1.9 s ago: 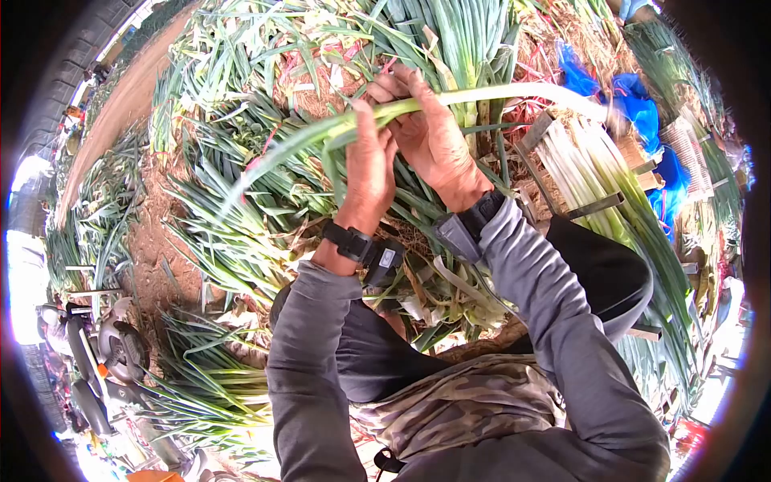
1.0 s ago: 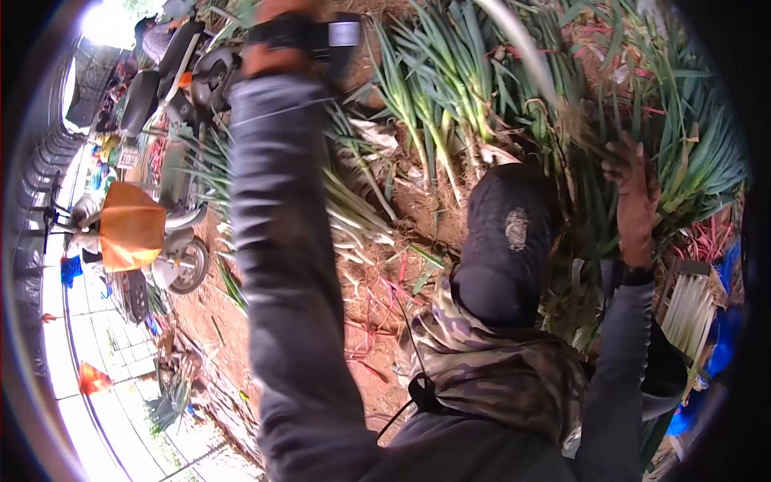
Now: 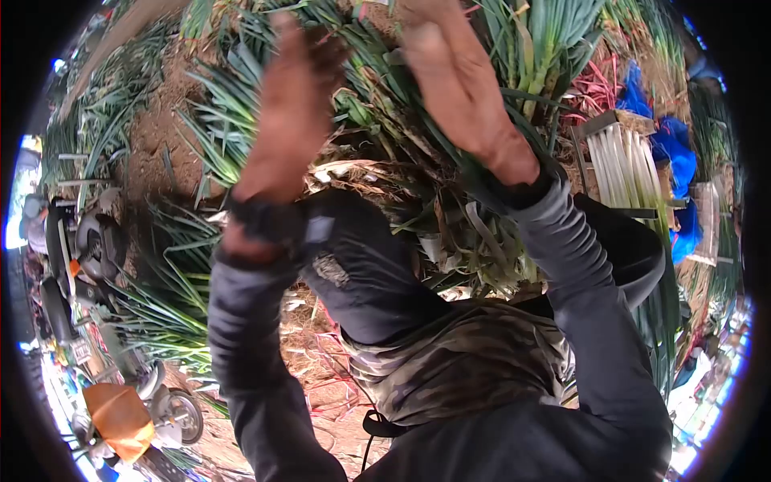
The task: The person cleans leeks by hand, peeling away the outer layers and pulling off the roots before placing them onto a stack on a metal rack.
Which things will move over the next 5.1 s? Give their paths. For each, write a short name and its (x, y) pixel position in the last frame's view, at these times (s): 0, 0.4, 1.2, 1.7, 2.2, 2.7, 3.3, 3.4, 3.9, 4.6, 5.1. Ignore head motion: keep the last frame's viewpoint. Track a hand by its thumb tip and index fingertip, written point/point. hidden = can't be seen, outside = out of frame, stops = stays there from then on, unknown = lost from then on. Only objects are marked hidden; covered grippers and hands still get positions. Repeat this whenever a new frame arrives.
slender leek with curved stalk: hidden hidden (357, 98) (409, 80) (406, 121) (412, 103) (468, 80) (462, 99) (548, 55) (489, 55) (474, 52)
left hand: (312, 57)/(323, 32) (445, 85)/(455, 73) (312, 25)/(322, 30) (346, 23)/(346, 28) (403, 37)/(399, 38) (366, 23)/(359, 27) (416, 94)/(422, 104) (429, 95)/(437, 107) outside (477, 11)/(466, 1) (453, 7)/outside
right hand: (414, 43)/outside (420, 75)/(402, 53) (387, 150)/(396, 147) (459, 123)/(465, 130) (449, 185)/(452, 184) (454, 191)/(452, 198) (589, 160)/(579, 150) (598, 178)/(590, 170) (626, 229)/(621, 222) (499, 62)/(495, 59) (525, 124)/(522, 131)

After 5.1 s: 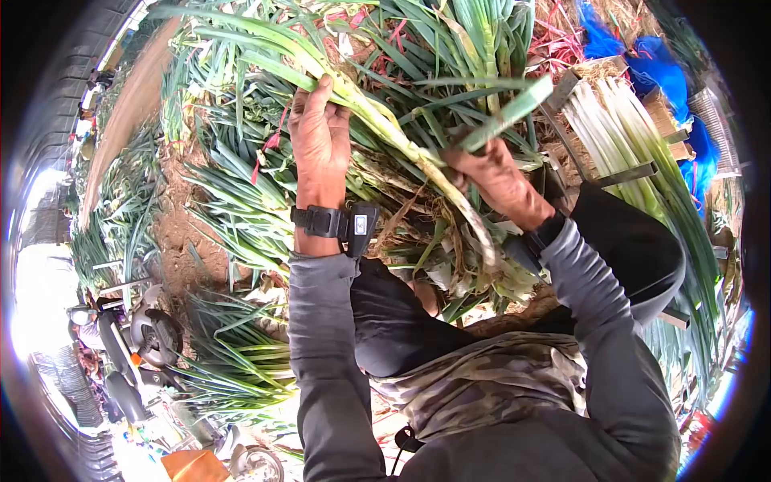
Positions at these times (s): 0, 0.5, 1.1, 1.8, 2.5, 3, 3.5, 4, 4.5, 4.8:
slender leek with curved stalk: (367, 111) (366, 101) (384, 116) (329, 111) (360, 125) (331, 131) (351, 121) (346, 127) (329, 137) (334, 134)
left hand: (324, 81)/(315, 75) (331, 86)/(328, 67) (373, 95)/(368, 84) (315, 95)/(304, 87) (346, 100)/(346, 91) (317, 100)/(302, 98) (336, 93)/(325, 83) (324, 98)/(311, 89) (294, 98)/(293, 94) (304, 95)/(293, 93)
right hand: (445, 160)/(447, 165) (437, 135)/(430, 150) (386, 120)/(389, 112) (484, 244)/(488, 238) (363, 111)/(362, 102) (367, 150)/(377, 152) (364, 139)/(352, 120) (400, 190)/(396, 177) (433, 250)/(422, 234) (386, 194)/(391, 156)

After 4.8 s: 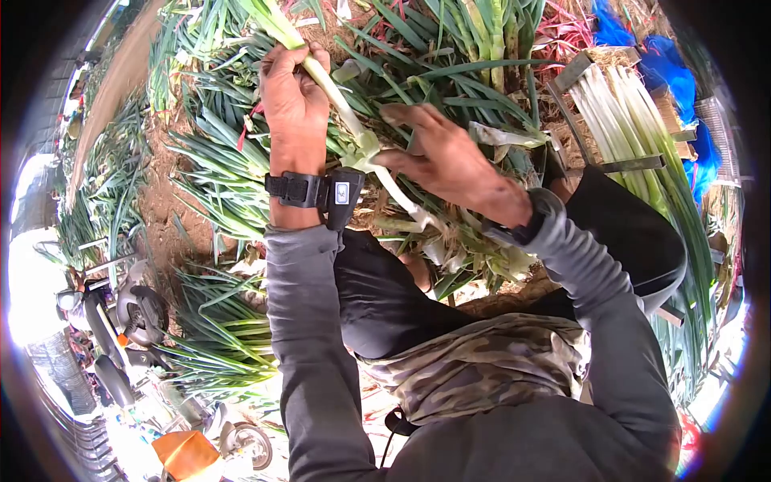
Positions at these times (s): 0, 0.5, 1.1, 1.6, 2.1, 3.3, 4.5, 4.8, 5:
slender leek with curved stalk: (330, 92) (323, 94) (291, 93) (275, 113) (277, 125) (309, 69) (268, 96) (270, 105) (276, 113)
left hand: (299, 48)/(287, 46) (286, 51)/(258, 52) (256, 61)/(246, 61) (207, 89)/(217, 76) (220, 106)/(221, 106) (277, 41)/(261, 42) (212, 70)/(208, 71) (200, 82)/(205, 80) (199, 89)/(205, 86)
right hand: (387, 158)/(395, 116) (414, 185)/(407, 171) (437, 203)/(438, 168) (419, 169)/(400, 179) (491, 252)/(477, 211) (354, 105)/(360, 97) (468, 233)/(471, 227) (428, 192)/(424, 164) (415, 199)/(407, 174)

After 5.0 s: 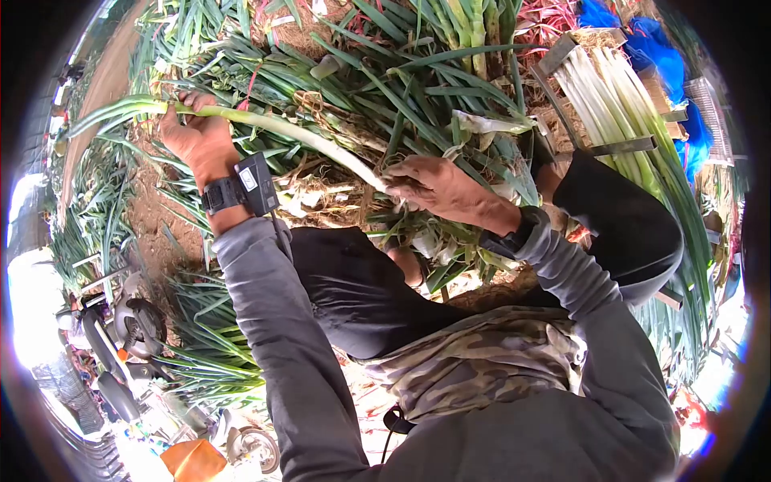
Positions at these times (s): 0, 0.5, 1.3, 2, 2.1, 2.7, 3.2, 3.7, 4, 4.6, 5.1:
slender leek with curved stalk: (247, 118) (236, 108) (246, 94) (258, 91) (262, 92) (243, 119) (244, 117) (234, 118) (229, 105) (234, 49) (412, 14)
left hand: (171, 101)/(176, 97) (175, 88)/(180, 78) (183, 71)/(190, 66) (204, 61)/(208, 57) (205, 59)/(209, 53) (162, 109)/(164, 94) (163, 108)/(167, 102) (165, 105)/(169, 105) (175, 91)/(178, 85) (226, 45)/(225, 24) (388, 63)/(400, 12)
right hand: (396, 195)/(386, 170) (438, 188)/(436, 178) (346, 157)/(352, 153) (369, 140)/(373, 130) (372, 140)/(374, 132) (450, 220)/(454, 213) (390, 188)/(406, 156) (452, 199)/(450, 183) (407, 179)/(403, 170) (446, 117)/(442, 100) outside

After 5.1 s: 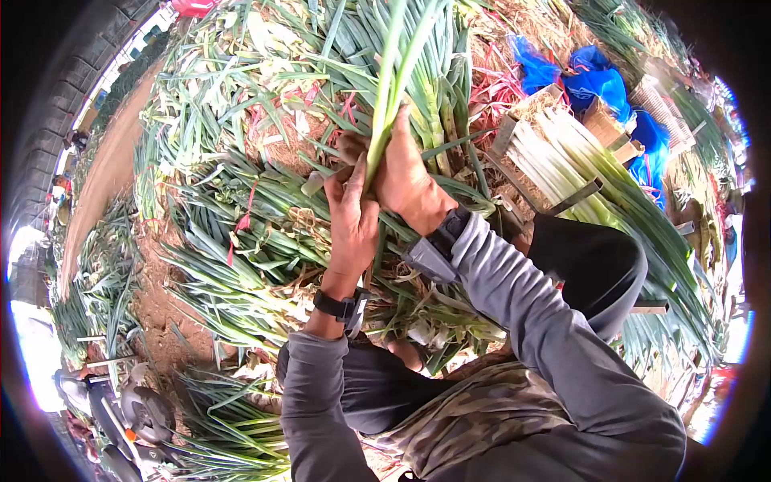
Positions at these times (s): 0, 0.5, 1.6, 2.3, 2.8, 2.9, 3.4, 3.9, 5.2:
slender leek with curved stalk: (375, 154) (314, 183) (294, 212) (284, 196) (357, 209) (354, 212) (296, 215) (163, 388) hidden
left hand: (363, 199)/(365, 158) (316, 172)/(309, 158) (253, 177)/(250, 180) (256, 182)/(253, 179) (345, 183)/(336, 181) (340, 183)/(334, 182) (241, 193)/(248, 182) (118, 353)/(113, 354) (314, 236)/(321, 225)
right hand: (412, 106)/(361, 119) (415, 158)/(384, 146) (443, 299)/(444, 265) (434, 219)/(433, 205) (373, 231)/(365, 209) (378, 219)/(374, 200) (438, 226)/(444, 206) (349, 291)/(346, 276) (286, 253)/(263, 239)

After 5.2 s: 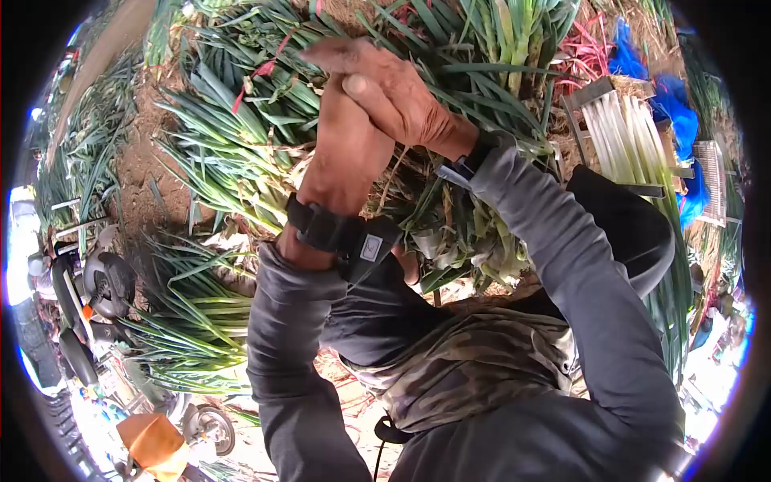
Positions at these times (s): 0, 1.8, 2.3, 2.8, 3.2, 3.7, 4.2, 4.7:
thick leek with broad leaves: hidden (561, 99) (497, 66) (410, 65) (400, 66) (385, 71) (419, 60) (362, 73)
left hand: (394, 74)/(401, 67) (286, 37)/(313, 44) outside outside outside outside outside outside
right hand: (349, 79)/(315, 54) (683, 224)/(656, 199) (566, 230)/(579, 201) (521, 187)/(514, 173) (471, 78)/(461, 89) (486, 167)/(494, 168) (437, 44)/(430, 32) (494, 162)/(491, 147)

